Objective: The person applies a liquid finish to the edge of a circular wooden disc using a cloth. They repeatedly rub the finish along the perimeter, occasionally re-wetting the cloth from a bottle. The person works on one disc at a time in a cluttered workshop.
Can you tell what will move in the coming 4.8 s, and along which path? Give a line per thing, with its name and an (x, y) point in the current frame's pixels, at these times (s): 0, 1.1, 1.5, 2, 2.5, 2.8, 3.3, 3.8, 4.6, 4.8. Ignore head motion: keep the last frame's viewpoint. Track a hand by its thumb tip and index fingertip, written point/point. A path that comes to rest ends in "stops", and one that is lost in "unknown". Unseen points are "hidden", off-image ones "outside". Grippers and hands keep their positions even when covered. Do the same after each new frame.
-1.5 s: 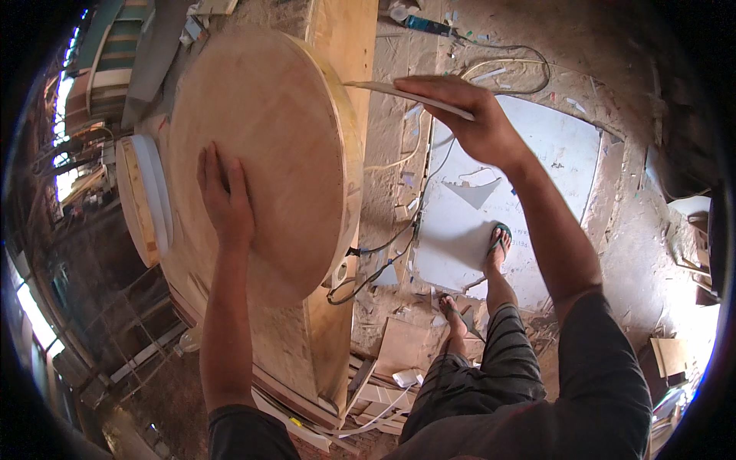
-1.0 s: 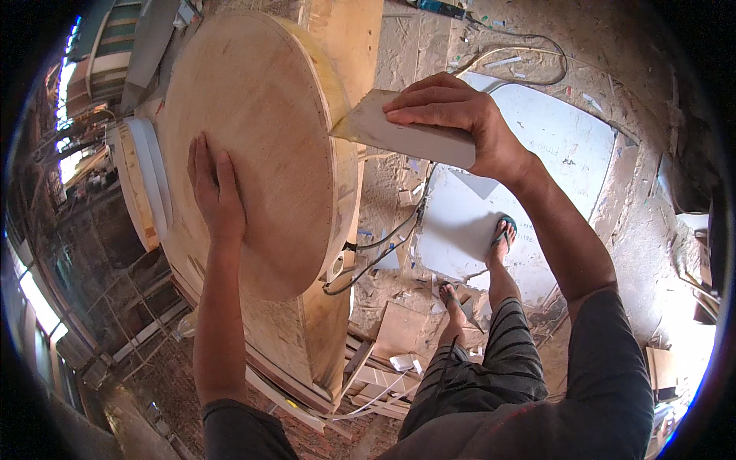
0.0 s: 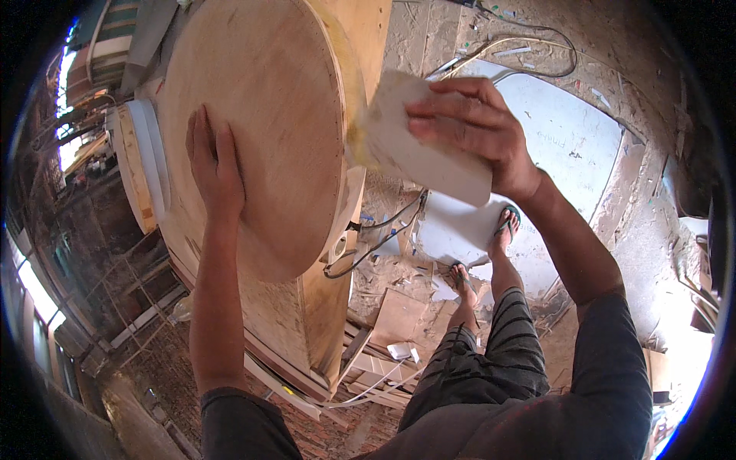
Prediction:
flat pale spreader card: (420, 140) (414, 196) (405, 192) (465, 87) (375, 29) (370, 12) (406, 70) (401, 84) (410, 152) (406, 182)
right hand: (436, 158)/(414, 127) (433, 209)/(409, 190) (421, 208)/(399, 187) (468, 98)/(450, 76) (394, 38)/(383, 28) (385, 22)/(365, 9) (427, 73)/(401, 62) (419, 92)/(393, 68) (425, 166)/(402, 136) (415, 197)/(401, 167)

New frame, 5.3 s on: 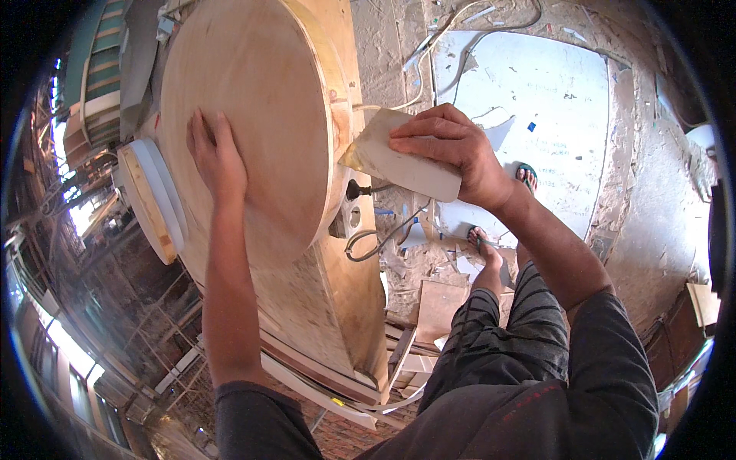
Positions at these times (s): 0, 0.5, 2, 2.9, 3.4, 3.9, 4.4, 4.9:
flat pale spreader card: (400, 155) (382, 174) (457, 156) (387, 101) (385, 105) (416, 172) (356, 22) (393, 134)
right hand: (412, 174)/(394, 145) (401, 189)/(376, 170) (468, 170)/(456, 139) (410, 125)/(379, 91) (404, 126)/(377, 89) (422, 192)/(406, 162) (371, 33)/(364, 21) (407, 146)/(383, 125)

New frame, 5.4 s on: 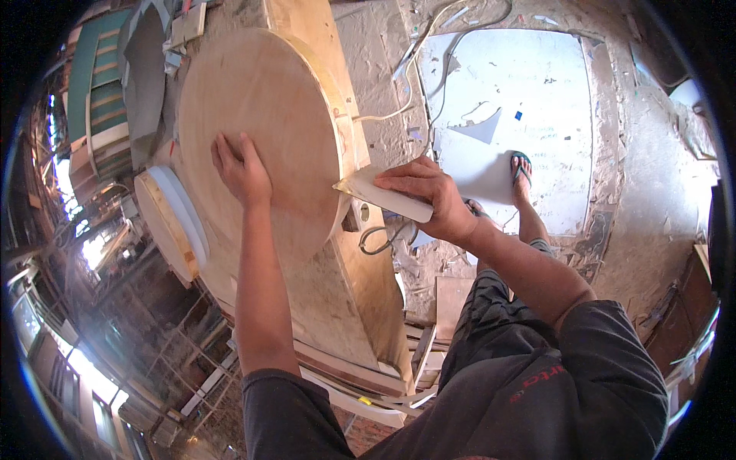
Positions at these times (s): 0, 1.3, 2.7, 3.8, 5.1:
flat pale spreader card: (383, 193) (463, 90) outside outside outside
round wooden disc: (266, 144) (266, 144) (251, 130) (265, 157) (265, 157)
left hand: (243, 135)/(220, 135) (374, 290)/(376, 284) (292, 222)/(296, 209) (369, 276)/(380, 276) (256, 302)/(253, 317)
right hand: (401, 204)/(379, 181) (473, 98)/(437, 81) outside/(315, 19) (466, 12)/(466, 3) unknown

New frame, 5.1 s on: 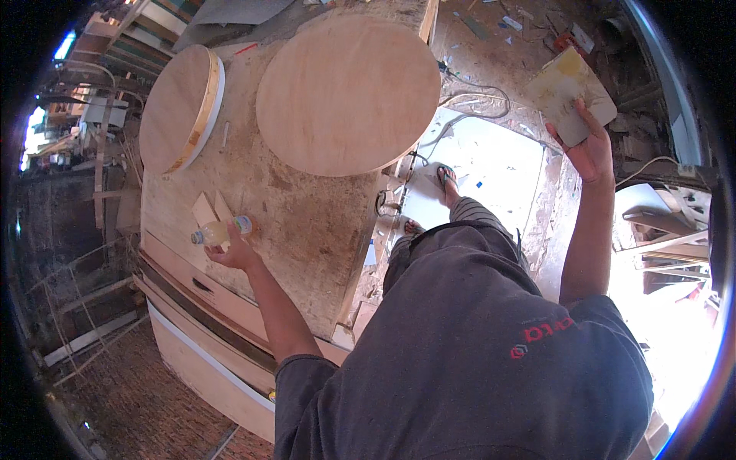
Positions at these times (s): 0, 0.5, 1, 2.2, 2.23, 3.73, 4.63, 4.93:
flat pale spreader card: (570, 95) (539, 104) (388, 182) (352, 205) (353, 207) (357, 210) (364, 211) (370, 210)
clear plastic bottle of yellow liquid: (222, 232) (226, 219) (259, 196) (234, 182) (234, 185) (245, 202) (255, 211) (264, 216)
left hand: (227, 223)/(207, 243) (234, 208)/(222, 209) (280, 197)/(264, 167) (245, 170)/(251, 162) (245, 172)/(252, 164) (245, 189)/(256, 175) (256, 213)/(262, 179) (277, 223)/(269, 186)
right hand: (580, 103)/(571, 93) (545, 113)/(535, 102) (397, 168)/(384, 170) (354, 190)/(341, 192) (354, 191)/(341, 194) (359, 199)/(343, 200) (368, 200)/(351, 201) (376, 198)/(355, 198)

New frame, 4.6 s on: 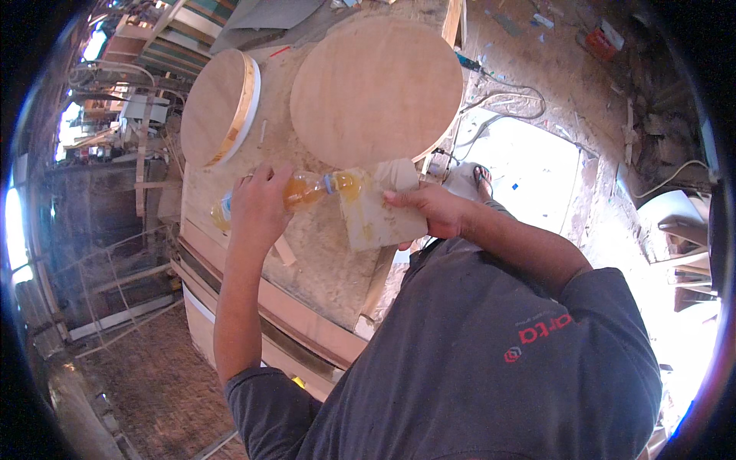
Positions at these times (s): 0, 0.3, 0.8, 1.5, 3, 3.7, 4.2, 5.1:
flat pale spreader card: (382, 205) (386, 203) (379, 217) (515, 88) (474, 120) (473, 113) (471, 98) (469, 93)
clear plastic bottle of yellow liquid: (273, 198) (283, 201) (303, 205) (278, 242) hidden (306, 238) stops
left hand: (282, 203)/(288, 173) (303, 213)/(295, 179) (330, 219)/(309, 194) (292, 231)/(271, 235) (371, 92)/(348, 81) stops
right hand: (385, 194)/(372, 195) (391, 191)/(375, 192) (386, 214)/(377, 195) (523, 96)/(516, 87) (479, 123)/(479, 129) (477, 114)/(474, 120) (476, 97)/(478, 109) (475, 97)/(467, 89)

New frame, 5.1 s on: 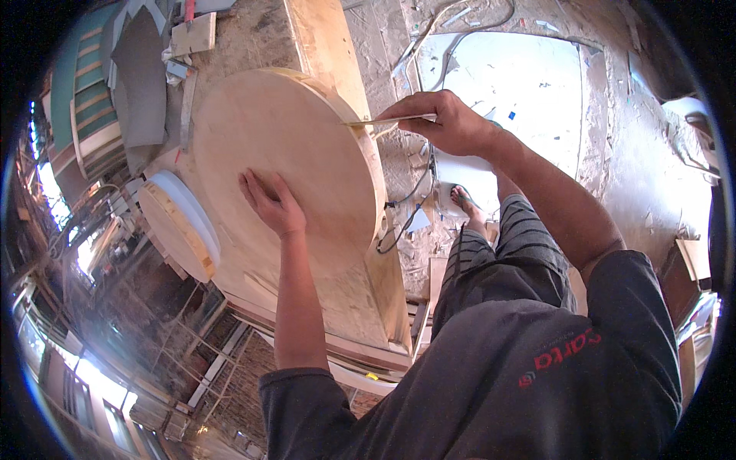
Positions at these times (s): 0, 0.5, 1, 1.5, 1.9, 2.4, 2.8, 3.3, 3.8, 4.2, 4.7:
flat pale spreader card: (389, 121) (408, 152) (395, 90) (378, 98) (403, 120) (402, 123) (411, 143) (410, 160) (412, 162) (413, 154) (409, 157)
left hand: (277, 174)/(249, 169) (271, 165)/(246, 163) (272, 176)/(245, 172) (269, 178)/(243, 173) (268, 178)/(242, 173) (267, 179)/(241, 174) (266, 175)/(241, 171) (265, 168)/(239, 164) stops
right hand: (402, 123)/(384, 114) (419, 153)/(405, 141) (406, 95)/(381, 83) (402, 101)/(368, 95) (419, 134)/(390, 123) (415, 136)/(387, 124) (425, 160)/(399, 148) (427, 165)/(402, 158) (425, 168)/(404, 164) (434, 157)/(407, 155) (419, 160)/(397, 152)

